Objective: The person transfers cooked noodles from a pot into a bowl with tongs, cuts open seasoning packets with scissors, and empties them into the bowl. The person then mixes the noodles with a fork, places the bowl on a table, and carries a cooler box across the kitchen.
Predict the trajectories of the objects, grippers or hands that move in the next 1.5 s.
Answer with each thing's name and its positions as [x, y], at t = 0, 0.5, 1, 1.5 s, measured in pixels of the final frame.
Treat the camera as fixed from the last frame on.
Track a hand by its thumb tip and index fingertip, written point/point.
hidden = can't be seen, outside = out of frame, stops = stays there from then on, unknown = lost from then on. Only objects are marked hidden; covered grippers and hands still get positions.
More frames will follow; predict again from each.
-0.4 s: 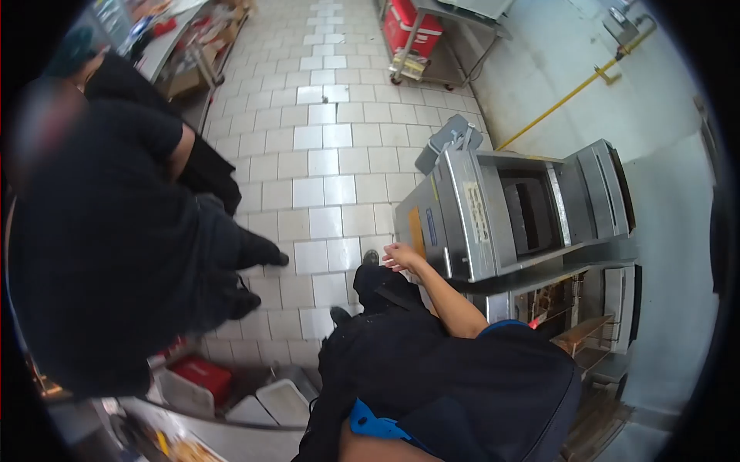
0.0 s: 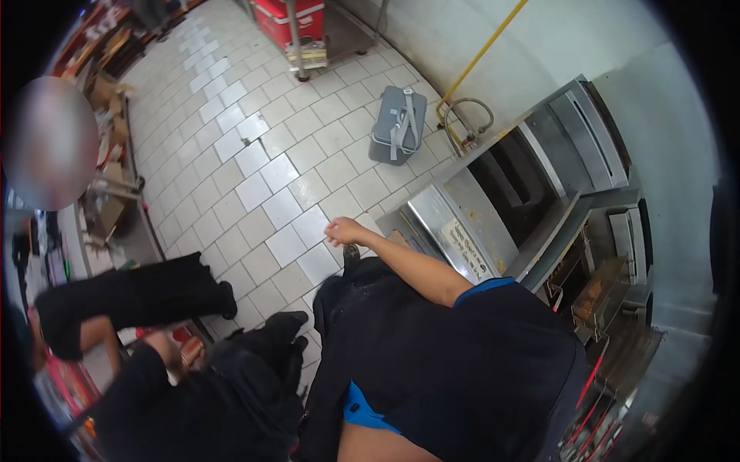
grey cooler box with strap: [398, 125] [401, 109] [399, 73] [349, 27]
left hand: [275, 363]/[283, 363] [218, 254]/[223, 262] [225, 181]/[227, 191] [208, 176]/[214, 181]
right hand: [324, 230]/[326, 230] [386, 155]/[392, 160] [441, 95]/[436, 94] [371, 27]/[385, 34]

